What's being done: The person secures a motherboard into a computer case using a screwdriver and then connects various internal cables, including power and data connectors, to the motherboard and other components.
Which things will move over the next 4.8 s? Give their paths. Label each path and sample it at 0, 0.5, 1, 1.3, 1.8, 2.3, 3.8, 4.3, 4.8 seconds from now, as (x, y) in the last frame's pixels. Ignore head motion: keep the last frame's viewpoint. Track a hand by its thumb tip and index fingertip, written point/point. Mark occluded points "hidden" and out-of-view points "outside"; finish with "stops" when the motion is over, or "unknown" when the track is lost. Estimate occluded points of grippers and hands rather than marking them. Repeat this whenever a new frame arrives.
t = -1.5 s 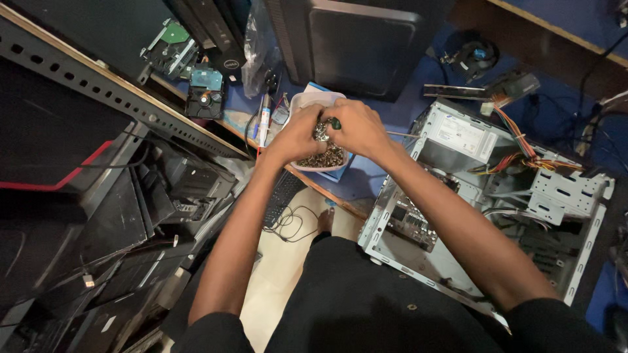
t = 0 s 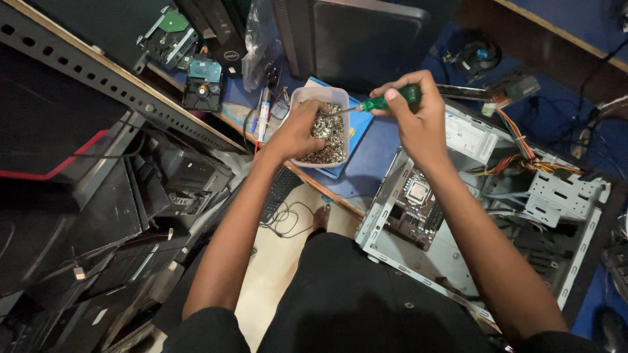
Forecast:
green-handled screwdriver: (373, 104) (370, 105) (374, 104) (372, 103) (349, 114) (332, 119) (535, 221) outside outside
small metal screw: hidden hidden hidden hidden hidden hidden (551, 173) (527, 148) (525, 158)
left hand: (323, 144)/(324, 111) (324, 146)/(326, 112) (324, 145)/(326, 111) (325, 145)/(328, 110) (326, 144)/(328, 109) (325, 141)/(329, 109) (544, 178)/(556, 167) (524, 157)/(529, 143) (520, 167)/(528, 151)
right hand: (391, 90)/(396, 86) (384, 90)/(389, 88) (395, 86)/(399, 84) (392, 86)/(396, 84) (336, 116)/(335, 108) (326, 126)/(328, 115) (561, 188)/(554, 176) outside outside

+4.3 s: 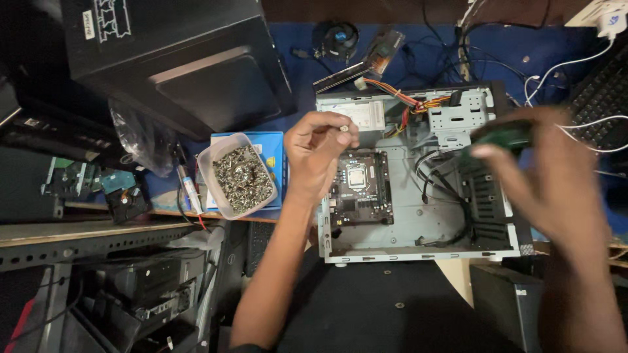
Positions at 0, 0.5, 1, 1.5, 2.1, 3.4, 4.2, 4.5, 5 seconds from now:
green-handled screwdriver: (486, 140) (482, 143) (488, 141) (489, 138) (436, 127) (362, 198) (352, 206) (350, 211) (347, 200)
small metal screw: (344, 128) (352, 135) (356, 136) (360, 137) (358, 144) hidden hidden hidden hidden
left hand: (348, 136)/(343, 124) (354, 143)/(350, 129) (358, 146)/(354, 131) (361, 145)/(359, 133) (361, 158)/(357, 146) (288, 229)/(284, 224) (288, 230)/(284, 224) (340, 221)/(331, 210) (355, 214)/(340, 196)
right hand: (502, 145)/(498, 135) (556, 137)/(568, 133) (562, 135)/(574, 126) (559, 122)/(571, 116) (459, 125)/(467, 110) (364, 207)/(360, 192) (357, 215)/(350, 198) (352, 219)/(345, 199) (362, 210)/(343, 206)

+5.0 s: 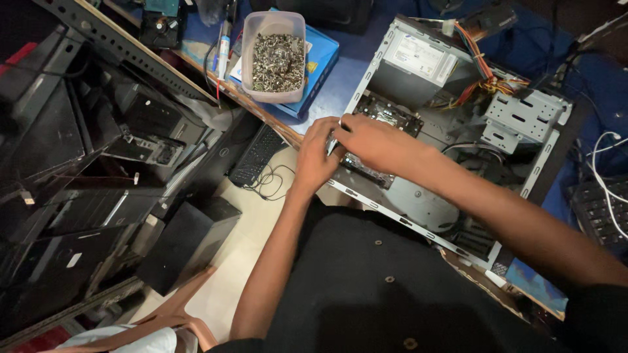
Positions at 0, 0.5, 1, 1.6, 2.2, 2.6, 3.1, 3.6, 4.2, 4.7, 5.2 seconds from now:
green-handled screwdriver: (343, 128) (337, 143) (338, 146) (338, 135) (335, 146) (332, 151) (331, 159) (335, 147) (339, 151) (336, 152) (339, 143)
left hand: (343, 149)/(339, 123) (342, 152)/(345, 130) (342, 153)/(343, 132) (336, 152)/(342, 132) (339, 155)/(343, 134) (335, 155)/(342, 133) (324, 157)/(333, 127) (320, 144)/(324, 130) (321, 139)/(324, 130) (320, 137)/(324, 128) (325, 137)/(329, 127)
right hand: (351, 146)/(336, 133) (339, 152)/(346, 133) (353, 165)/(342, 139) (344, 155)/(331, 139) (344, 154)/(344, 139) (338, 162)/(334, 141) (336, 163)/(343, 152) (335, 153)/(337, 140) (330, 155)/(350, 142) (350, 161)/(334, 147) (336, 153)/(345, 142)

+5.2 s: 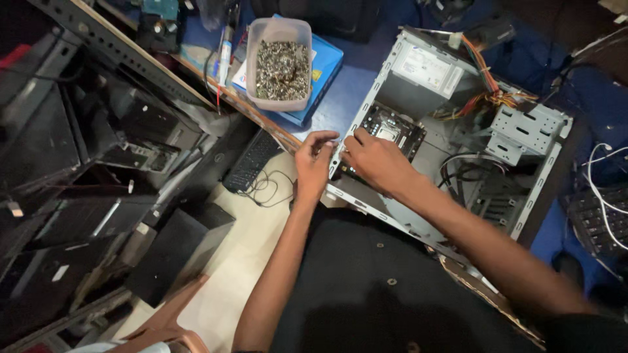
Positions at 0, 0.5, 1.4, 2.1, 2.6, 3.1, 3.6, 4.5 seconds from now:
green-handled screwdriver: (347, 149) (393, 121) (266, 59) (270, 64) stops
white power connector with colored wires: (455, 40) (455, 40) (455, 40) (455, 40) (468, 30) (509, 66) (482, 119) (476, 135)
left hand: (331, 143)/(334, 133) (368, 142)/(367, 144) (276, 84)/(273, 64) (336, 116)/(322, 138) (296, 166)/(294, 189) (325, 176)/(322, 196) (488, 124)/(482, 130) (489, 145)/(480, 143)
right hand: (343, 159)/(352, 148) (469, 116)/(492, 73) (390, 190)/(395, 187) (479, 55)/(487, 45) (477, 37)/(479, 34) (520, 75)/(514, 67) (507, 129)/(500, 114) (493, 123)/(486, 122)

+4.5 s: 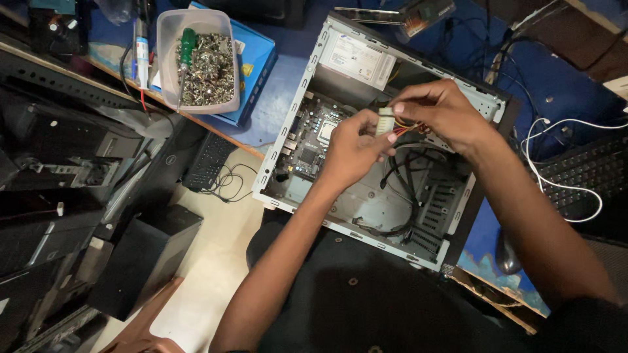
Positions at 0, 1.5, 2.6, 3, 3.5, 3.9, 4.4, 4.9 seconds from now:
white power connector with colored wires: (386, 123) (384, 131) (361, 144) (373, 139) (375, 139) (375, 138) (356, 126) (340, 131)
left hand: (393, 134)/(387, 132) (388, 137)/(374, 116) (367, 143)/(364, 125) (376, 146)/(366, 105) (377, 147)/(367, 108) (376, 145)/(371, 116) (356, 123)/(355, 110) (340, 124)/(340, 115)
right hand: (397, 110)/(393, 108) (391, 117)/(386, 117) (374, 131)/(375, 127) (382, 125)/(384, 121) (390, 121)/(384, 119) (388, 125)/(380, 119) (380, 143)/(364, 121) (360, 140)/(345, 134)

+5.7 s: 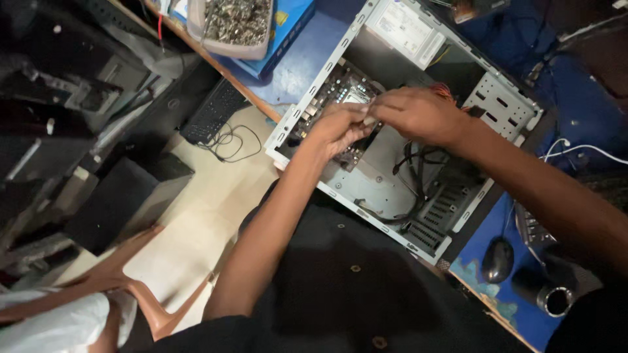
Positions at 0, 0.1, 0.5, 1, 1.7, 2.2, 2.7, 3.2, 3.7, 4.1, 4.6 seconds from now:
white power connector with colored wires: (371, 114) (369, 110) (349, 107) (340, 97) (337, 87) (340, 84) (339, 89) (336, 91) (337, 91) (344, 120) (342, 122)
left hand: (367, 108)/(373, 106) (359, 108)/(366, 105) (311, 140)/(310, 130) (301, 191)/(296, 184) (338, 108)/(332, 100) (339, 105)/(337, 101) (336, 103)/(333, 98) (334, 104)/(331, 100) (335, 107)/(330, 100) (269, 193)/(263, 190) (275, 229)/(267, 224)
right hand: (389, 119)/(377, 109) (381, 113)/(373, 108) (358, 113)/(350, 101) (348, 99)/(339, 86) (345, 94)/(338, 81) (347, 92)/(338, 79) (347, 94)/(339, 84) (345, 99)/(336, 86) (345, 97)/(336, 89) (358, 124)/(349, 120) (356, 127)/(345, 123)

